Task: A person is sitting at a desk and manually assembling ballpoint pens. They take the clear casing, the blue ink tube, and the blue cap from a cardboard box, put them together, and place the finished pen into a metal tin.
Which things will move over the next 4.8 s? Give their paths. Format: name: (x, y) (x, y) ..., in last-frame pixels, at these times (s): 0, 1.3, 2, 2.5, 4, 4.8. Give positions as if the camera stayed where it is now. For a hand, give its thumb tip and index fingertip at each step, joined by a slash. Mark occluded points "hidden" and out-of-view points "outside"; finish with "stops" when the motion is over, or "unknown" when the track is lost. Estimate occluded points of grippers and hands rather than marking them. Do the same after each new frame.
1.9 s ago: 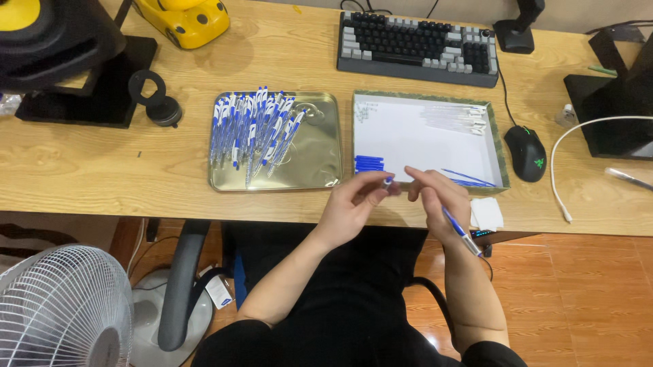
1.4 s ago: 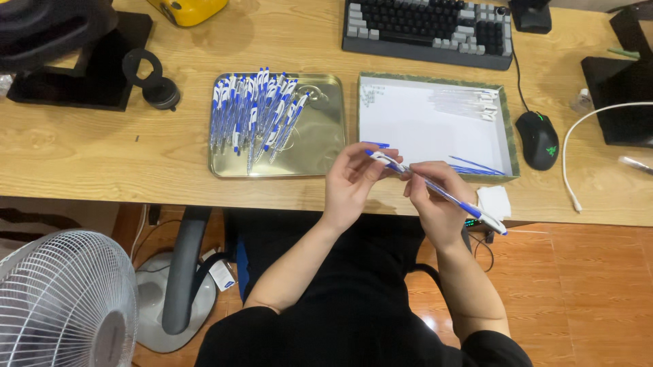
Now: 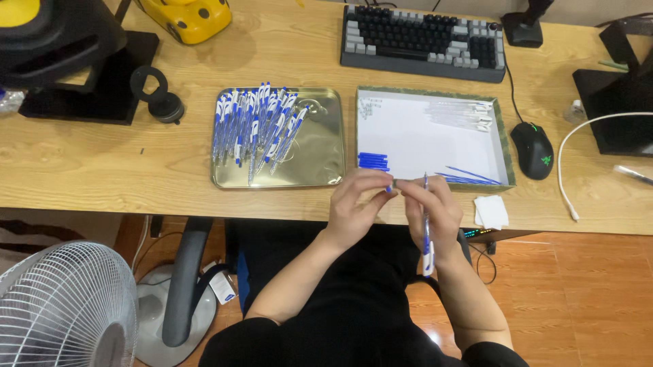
blue and white ballpoint pen: (426, 226) (387, 178) (431, 165) (491, 118) (459, 112) (450, 211)
clear pen casing with white clip: (391, 187) (332, 169) (405, 126) (469, 79) hidden hidden
blue ink tube: hidden hidden hidden (379, 138) (365, 135) (404, 176)
left hand: (398, 192)/(393, 181) (328, 162)/(324, 147) (361, 161)/(364, 159) (352, 162)/(355, 162) (334, 160)/(336, 158) (385, 179)/(389, 171)
right hand: (408, 188)/(400, 183) (362, 163)/(363, 155) (405, 121)/(403, 121) (469, 88)/(472, 85) (434, 89)/(429, 105) (406, 181)/(402, 174)

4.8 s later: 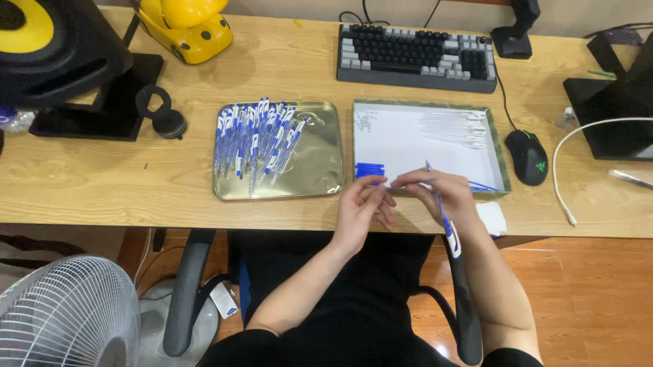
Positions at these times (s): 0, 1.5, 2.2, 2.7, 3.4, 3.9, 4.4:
blue and white ballpoint pen: (445, 216) (422, 228) (450, 236) (447, 228) (433, 234) (422, 249) (455, 255)
clear pen casing with white clip: hidden (378, 204) (350, 188) (370, 182) (373, 192) (384, 199) (373, 202)
left hand: (382, 187)/(385, 179) (367, 208)/(369, 200) (347, 190)/(365, 183) (365, 180)/(360, 172) (371, 192)/(367, 184) (397, 207)/(389, 203) (400, 208)/(399, 206)
right hand: (401, 188)/(397, 182) (387, 213)/(383, 197) (403, 196)/(388, 185) (395, 200)/(392, 197) (391, 199)/(393, 197) (395, 211)/(391, 204) (419, 237)/(420, 232)

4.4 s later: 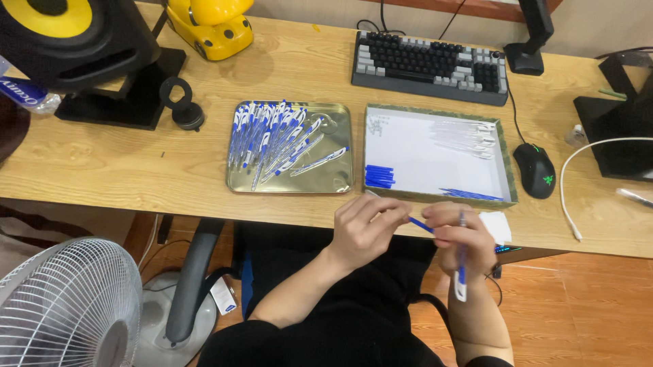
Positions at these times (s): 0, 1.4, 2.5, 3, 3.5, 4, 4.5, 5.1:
blue and white ballpoint pen: (461, 260) (434, 200) (547, 135) (472, 140) (460, 176) (406, 141) (430, 187) (499, 188)
clear pen casing with white clip: (384, 204) (405, 155) (522, 78) hidden hidden hidden hidden hidden
blue ink tube: hidden hidden (405, 172) (409, 185) (402, 176) (363, 155) (391, 157) (472, 190)
left hand: (409, 211)/(408, 209) (376, 183)/(378, 172) (386, 196)/(389, 191) (386, 201)/(388, 195) (382, 193)/(385, 187) (350, 181)/(349, 174) (362, 184)/(358, 161) (336, 172)/(338, 162)
right hand: (426, 240)/(428, 236) (407, 166)/(396, 161) (519, 101)/(522, 98) (489, 125)/(478, 122) (421, 160)/(417, 160) (392, 138)/(402, 142) (389, 163)/(384, 153) (477, 176)/(474, 171)

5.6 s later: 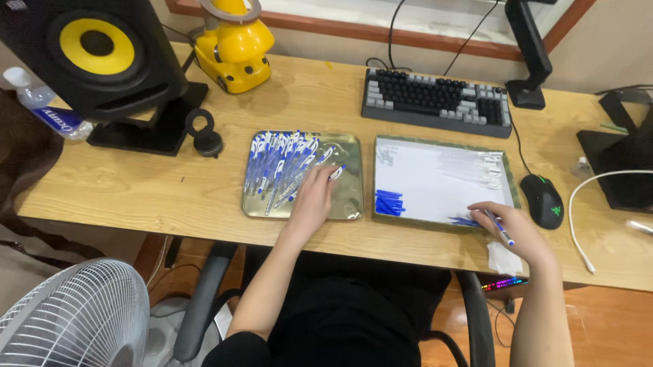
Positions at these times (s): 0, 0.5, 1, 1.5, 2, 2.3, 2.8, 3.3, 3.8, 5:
blue and white ballpoint pen: (499, 225) (491, 252) (487, 268) (464, 268) (442, 272) (458, 278) (468, 231) (415, 222) (422, 230) (485, 174)
clear pen casing with white clip: (326, 180) (371, 190) (411, 219) (405, 219) (417, 218) (402, 217) (334, 201) (340, 202) (396, 184) (473, 154)
blue pen cap: hidden hidden hidden hidden hidden hidden (427, 194) (386, 202) hidden hidden
left hand: (332, 184)/(337, 167) (376, 194)/(384, 181) (405, 214)/(407, 201) (407, 221)/(407, 207) (422, 231)/(418, 230) (422, 226)/(422, 224) (338, 197)/(334, 191) (334, 197)/(330, 188) (358, 193)/(361, 184) (402, 226)/(412, 226)
right hand: (473, 214)/(469, 214) (462, 213)/(441, 198) (426, 236)/(431, 228) (417, 226)/(418, 227) (419, 234)/(415, 226) (422, 241)/(426, 239) (438, 199)/(440, 197) (392, 209)/(388, 204) (395, 204)/(395, 189) (476, 162)/(479, 159)

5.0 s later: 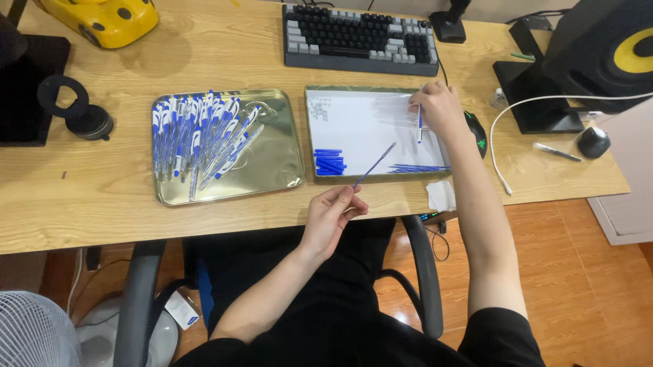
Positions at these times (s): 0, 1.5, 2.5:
blue and white ballpoint pen: (420, 119) (439, 167) (445, 178)
blue ink tube: (373, 166) (350, 151) (411, 171)
left hand: (349, 189)/(359, 187) (319, 177)/(325, 174) (245, 162)/(234, 145)
right hand: (412, 107)/(414, 104) (406, 136)/(391, 130) (428, 166)/(418, 170)

